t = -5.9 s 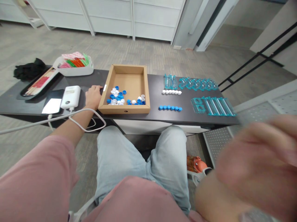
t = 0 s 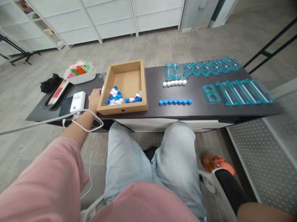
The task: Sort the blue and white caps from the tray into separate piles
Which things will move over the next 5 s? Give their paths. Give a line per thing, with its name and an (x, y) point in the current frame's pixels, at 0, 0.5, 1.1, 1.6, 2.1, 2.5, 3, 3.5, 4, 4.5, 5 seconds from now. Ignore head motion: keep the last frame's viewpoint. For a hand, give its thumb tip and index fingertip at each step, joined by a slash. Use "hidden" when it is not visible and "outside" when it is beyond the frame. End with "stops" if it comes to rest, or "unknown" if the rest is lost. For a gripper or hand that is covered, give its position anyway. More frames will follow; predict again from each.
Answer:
blue cap: hidden hidden hidden (122, 94) (174, 90) (163, 106) (161, 106) stops
blue cap: hidden hidden hidden hidden hidden hidden hidden (122, 94) (147, 98) (183, 104) (168, 106)

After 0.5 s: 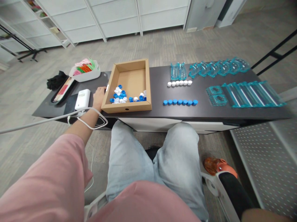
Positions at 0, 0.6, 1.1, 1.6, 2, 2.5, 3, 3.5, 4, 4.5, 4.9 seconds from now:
blue cap: hidden hidden (126, 92) (180, 90) (167, 106) (165, 106) stops
blue cap: hidden hidden hidden hidden hidden hidden (126, 92) (151, 98) (187, 105) (172, 107) (171, 105)

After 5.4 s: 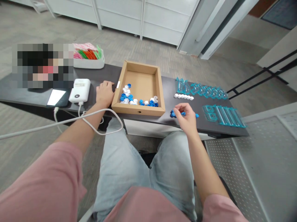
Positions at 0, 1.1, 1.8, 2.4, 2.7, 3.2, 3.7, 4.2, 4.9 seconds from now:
blue cap: (142, 102) (188, 104) (180, 116) stops
blue cap: hidden hidden hidden hidden hidden (144, 104) (177, 94) (186, 119) (184, 116)
right hand: (173, 108)/(174, 108) (184, 105)/(183, 102) (180, 119)/(183, 115) (182, 113)/(185, 112) (148, 101)/(146, 100) (145, 107)/(143, 105) (178, 94)/(172, 92) (184, 121)/(187, 119) (188, 120)/(189, 119)

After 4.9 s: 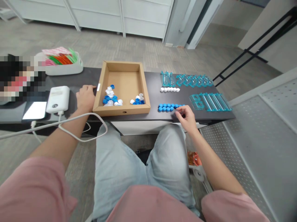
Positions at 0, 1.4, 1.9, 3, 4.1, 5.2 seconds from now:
white cap: hidden (130, 90) (183, 90) (163, 92) stops
white cap: hidden (133, 102) (133, 102) (133, 102) (168, 90) hidden
right hand: (175, 112)/(176, 111) (130, 91)/(127, 92) (182, 88)/(179, 88) (163, 92)/(166, 90) (166, 93)/(168, 89) (140, 93)/(137, 91)

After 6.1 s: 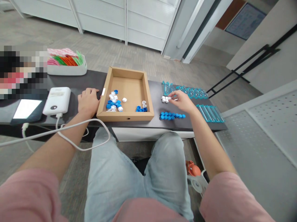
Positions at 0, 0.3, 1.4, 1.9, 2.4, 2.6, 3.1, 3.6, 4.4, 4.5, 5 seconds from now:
white cap: (124, 100) (124, 100) (124, 100) (125, 100) (171, 97) (176, 105) (174, 102) stops
white cap: hidden hidden hidden hidden hidden hidden hidden hidden (123, 92) (130, 90) (181, 104)
right hand: (166, 100)/(168, 98) (169, 106)/(174, 103) (166, 98)/(168, 99) (127, 101)/(122, 102) (167, 99)/(170, 97) (173, 107)/(176, 104) (173, 106)/(177, 100) (142, 96)/(140, 93) (118, 95)/(122, 91) (125, 93)/(130, 89) (178, 107)/(178, 103)

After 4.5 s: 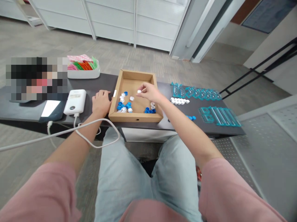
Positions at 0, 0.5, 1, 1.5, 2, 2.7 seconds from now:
white cap: (139, 91) (191, 106) (186, 104) (186, 103) hidden hidden
white cap: (132, 98) (132, 98) (132, 98) (132, 98) (132, 98) (162, 91)
right hand: (134, 95)/(138, 91) (187, 108)/(188, 105) (184, 107)/(190, 102) (185, 107)/(190, 102) (163, 97)/(162, 93) (160, 93)/(162, 91)

